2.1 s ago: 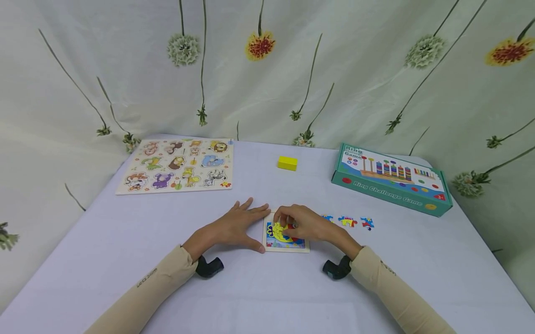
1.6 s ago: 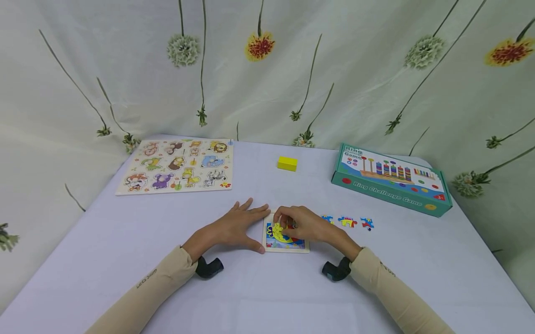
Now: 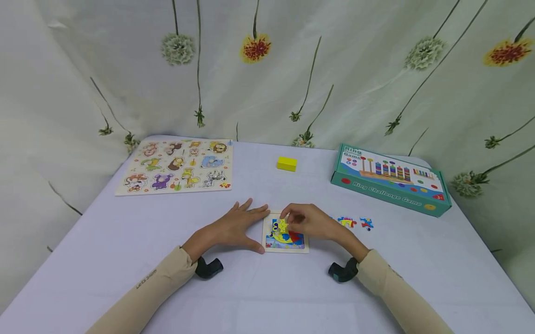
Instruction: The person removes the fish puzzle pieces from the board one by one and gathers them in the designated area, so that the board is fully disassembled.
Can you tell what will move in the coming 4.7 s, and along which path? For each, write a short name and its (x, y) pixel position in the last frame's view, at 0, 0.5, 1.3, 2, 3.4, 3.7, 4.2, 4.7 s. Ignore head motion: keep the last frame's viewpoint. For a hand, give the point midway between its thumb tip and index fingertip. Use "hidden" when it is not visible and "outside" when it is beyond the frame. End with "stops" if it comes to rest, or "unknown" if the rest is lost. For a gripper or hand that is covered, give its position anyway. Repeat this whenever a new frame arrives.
yellow and blue puzzle piece with black markings: (279, 226) (294, 225) (320, 233) (329, 237) stops
right hand: (273, 223) (287, 223) (314, 231) (324, 235) stops

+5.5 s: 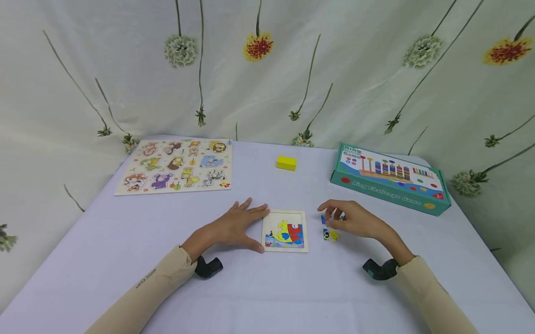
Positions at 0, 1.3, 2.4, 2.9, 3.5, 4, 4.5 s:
right hand: (311, 219) (275, 223) stops

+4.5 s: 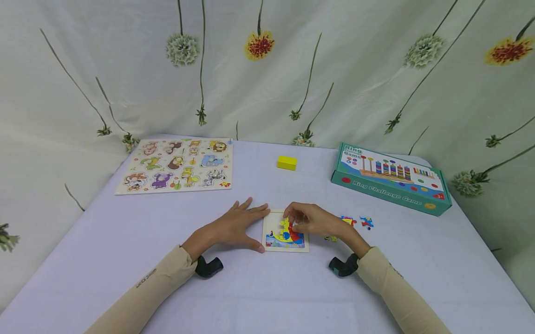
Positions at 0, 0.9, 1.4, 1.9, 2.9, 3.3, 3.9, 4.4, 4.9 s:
yellow fish body puzzle piece: (286, 228) (286, 229) (286, 230) (286, 228) (294, 225) (294, 225) (316, 223) (331, 226) (339, 228)
right hand: (278, 223) (276, 225) (276, 226) (277, 224) (287, 221) (287, 221) (307, 219) (323, 222) (330, 223)

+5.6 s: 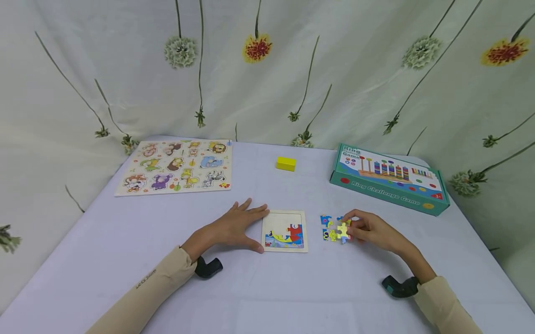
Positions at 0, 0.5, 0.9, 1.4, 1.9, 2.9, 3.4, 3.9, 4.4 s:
right hand: (333, 227) (338, 230) (338, 229) (339, 230) (337, 229) (302, 220) (284, 224) (280, 226) (281, 231)

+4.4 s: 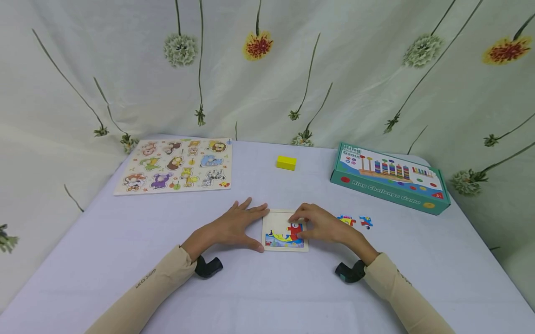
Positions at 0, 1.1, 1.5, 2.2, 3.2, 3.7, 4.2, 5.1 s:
red fish head puzzle piece: (295, 229) (295, 228) (295, 228) (295, 227) (294, 223) (301, 223) (314, 224) (348, 224)
right hand: (281, 230) (282, 230) (282, 230) (282, 230) (281, 225) (290, 221) (305, 222) (341, 222)

